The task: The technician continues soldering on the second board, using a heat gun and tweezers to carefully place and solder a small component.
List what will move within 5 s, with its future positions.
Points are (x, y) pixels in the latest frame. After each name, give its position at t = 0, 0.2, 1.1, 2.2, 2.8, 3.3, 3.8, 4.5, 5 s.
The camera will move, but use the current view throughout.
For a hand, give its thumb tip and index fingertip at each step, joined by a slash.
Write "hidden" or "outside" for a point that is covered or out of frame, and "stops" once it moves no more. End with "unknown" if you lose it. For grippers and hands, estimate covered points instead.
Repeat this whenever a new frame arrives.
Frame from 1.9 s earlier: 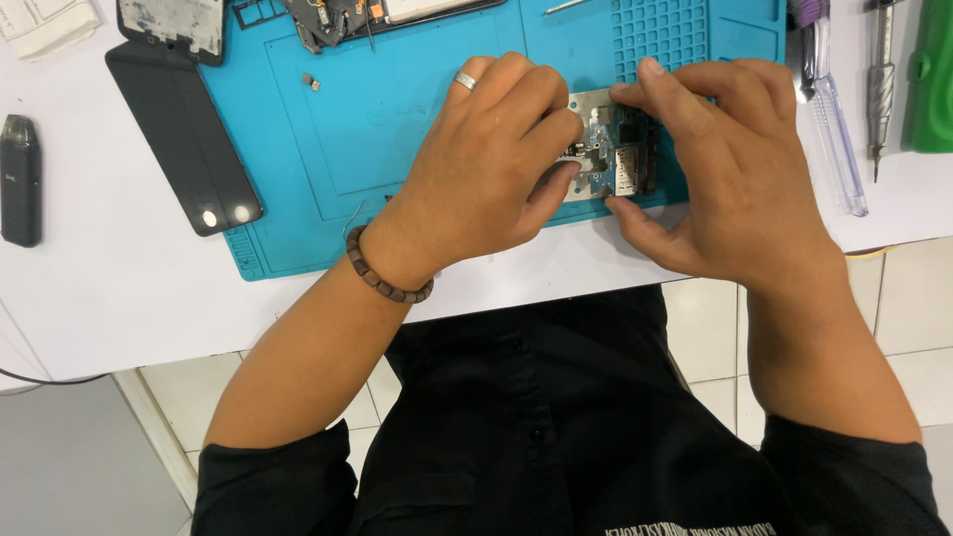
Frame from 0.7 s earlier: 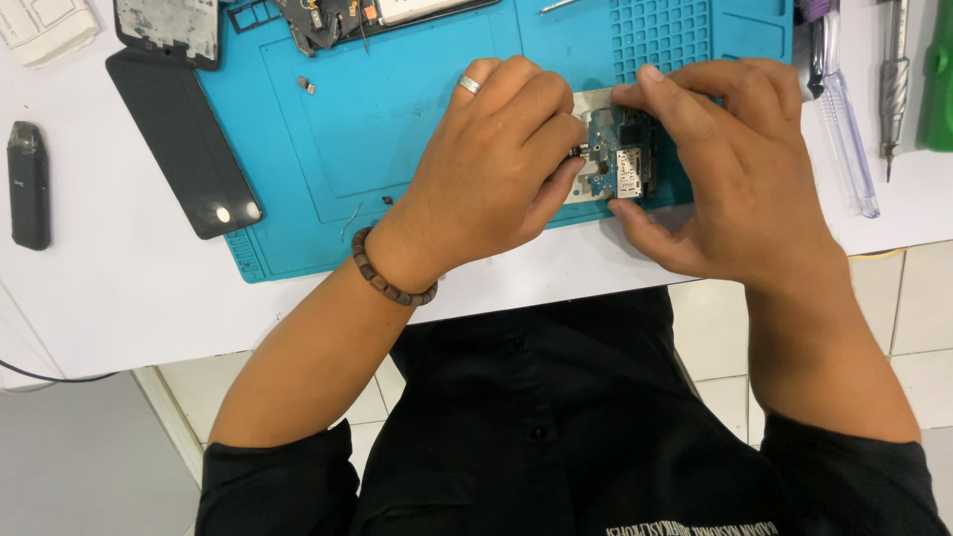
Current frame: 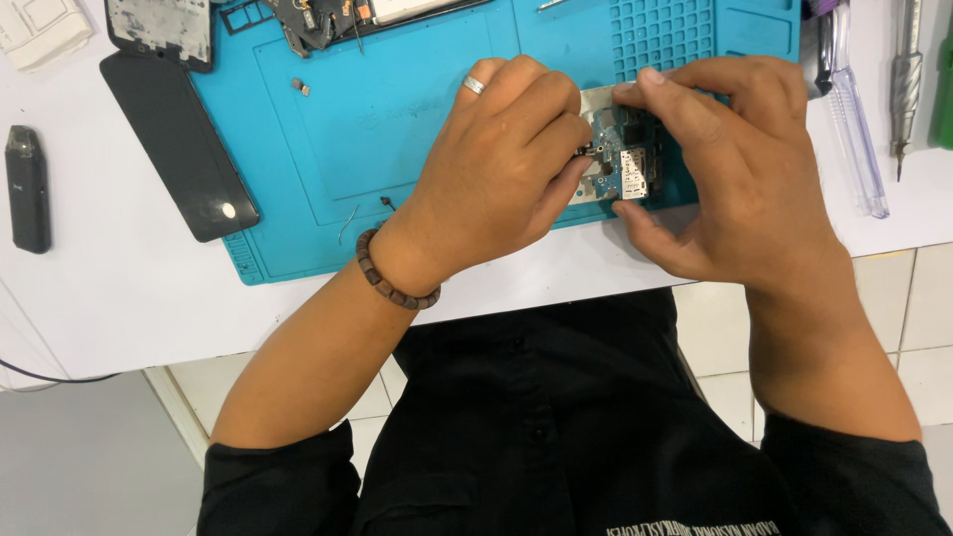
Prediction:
metal spring-clamp board holder: (590, 156) (591, 157) (593, 154) (580, 151) (551, 154) (519, 164) (512, 164) (519, 163) (581, 147)
left hand: (587, 148)/(576, 146) (588, 147)/(579, 145) (592, 150)/(578, 147) (531, 163)/(516, 160) (533, 163)/(512, 169) (523, 160)/(494, 182) (508, 177)/(491, 179) (515, 171)/(504, 166) (536, 173)/(521, 158)
right hand: (618, 183)/(644, 78) (619, 191)/(640, 82) (655, 189)/(694, 67) (659, 193)/(698, 68) (574, 165)/(581, 159) (554, 133)/(575, 172) (549, 131)/(573, 172) (560, 135)/(576, 182) (784, 164)/(791, 155)

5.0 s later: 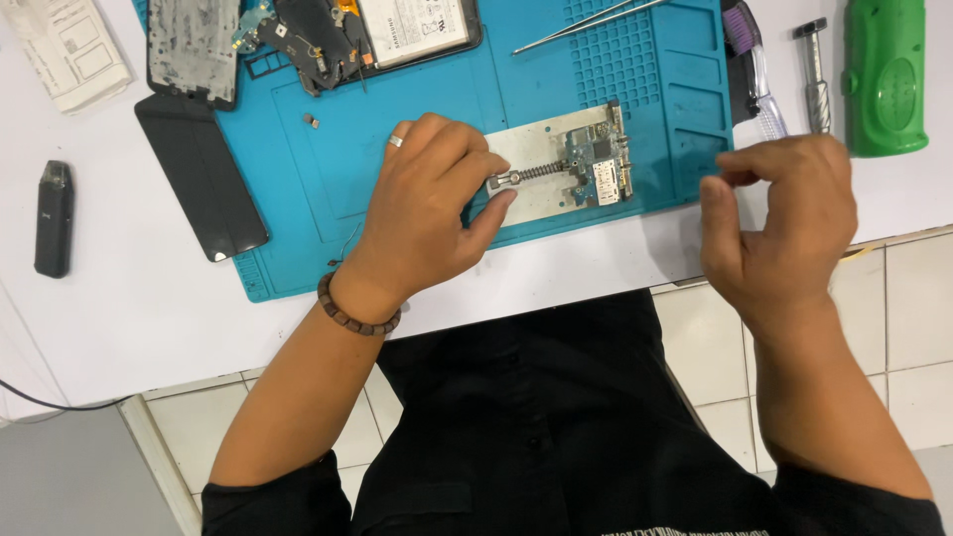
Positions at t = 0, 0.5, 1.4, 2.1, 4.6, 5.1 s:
left hand: (514, 189)/(501, 176) (511, 188)/(500, 169) (506, 183)/(497, 175) (504, 181)/(499, 177) (496, 161)/(490, 150) (511, 165)/(506, 151)
right hand: (719, 172)/(725, 166) (701, 178)/(709, 171) (600, 228)/(609, 153) (691, 206)/(705, 166) unknown

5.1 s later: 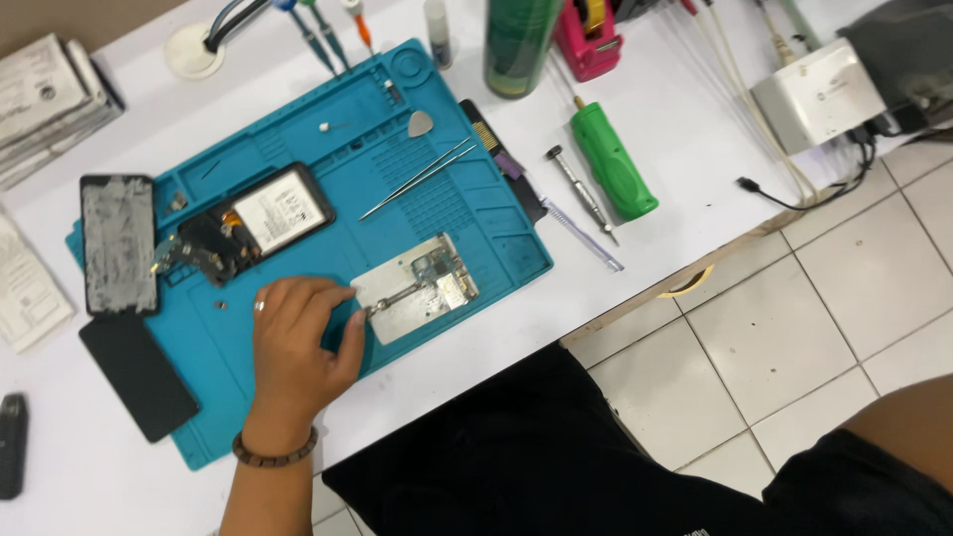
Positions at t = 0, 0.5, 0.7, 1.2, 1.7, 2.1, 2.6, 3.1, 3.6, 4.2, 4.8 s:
black hot air gun: hidden (681, 260) (624, 278) (614, 270) (530, 260) (535, 238) (551, 247) stops
metal tweezers: (418, 179) (418, 179) (418, 179) (407, 189) (281, 251) (314, 264) (318, 277) (321, 288) (330, 296) (339, 298) (343, 301)
left hand: (360, 310)/(357, 299) (345, 308)/(340, 295) (368, 274)/(351, 252) (385, 204)/(371, 208) (264, 251)/(282, 241) (317, 269)/(314, 252) (324, 277)/(317, 267) (329, 285)/(319, 281) (341, 292)/(338, 284) (350, 293)/(346, 289) (354, 295)/(350, 288)

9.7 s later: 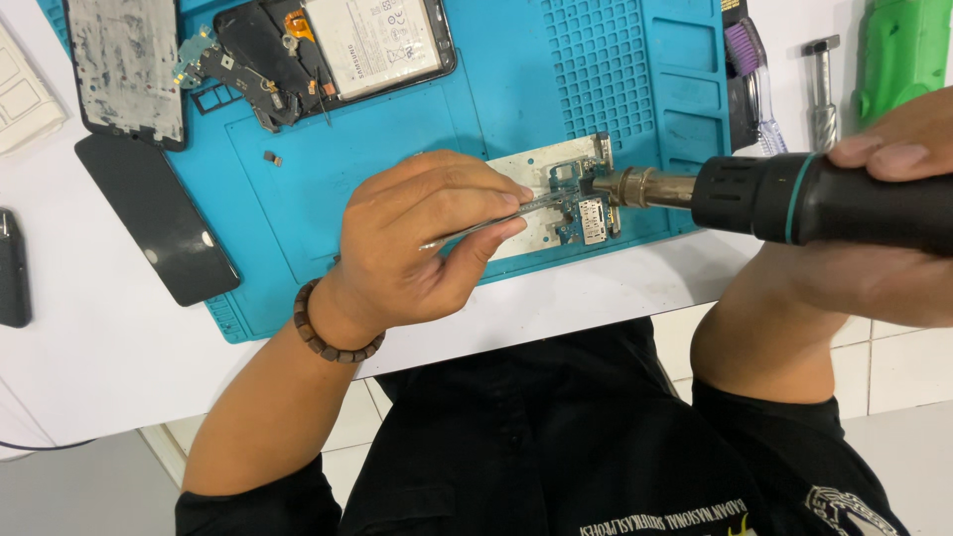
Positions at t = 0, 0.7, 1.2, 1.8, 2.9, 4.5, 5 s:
metal tweezers: (499, 220) (464, 183) (454, 57) (479, 115) (406, 150) (399, 172) (362, 172)
left hand: (515, 220)/(516, 211) (485, 182)/(478, 175) (454, 111)/(459, 100) (481, 136)/(478, 142) (329, 198)/(387, 150) (385, 177)/(361, 204) (302, 203)/(346, 164)

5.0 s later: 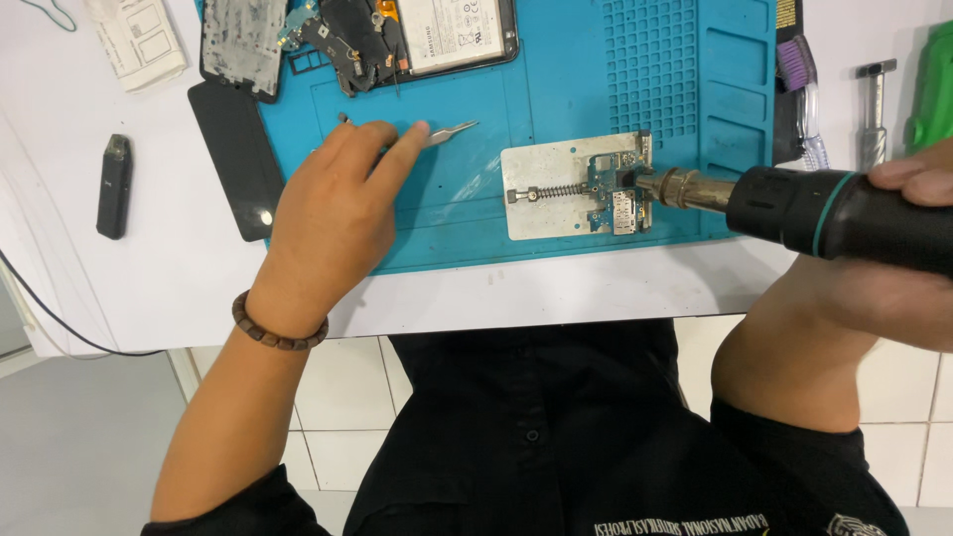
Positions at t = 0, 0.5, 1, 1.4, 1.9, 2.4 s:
metal tweezers: (424, 141) (359, 143) (359, 130) (405, 124) (405, 124) (455, 133)
left hand: (368, 160)/(412, 130) (439, 122)/(467, 139) (462, 107)/(482, 130) (434, 169)/(416, 195) (386, 133)/(393, 92) (435, 149)/(438, 111)

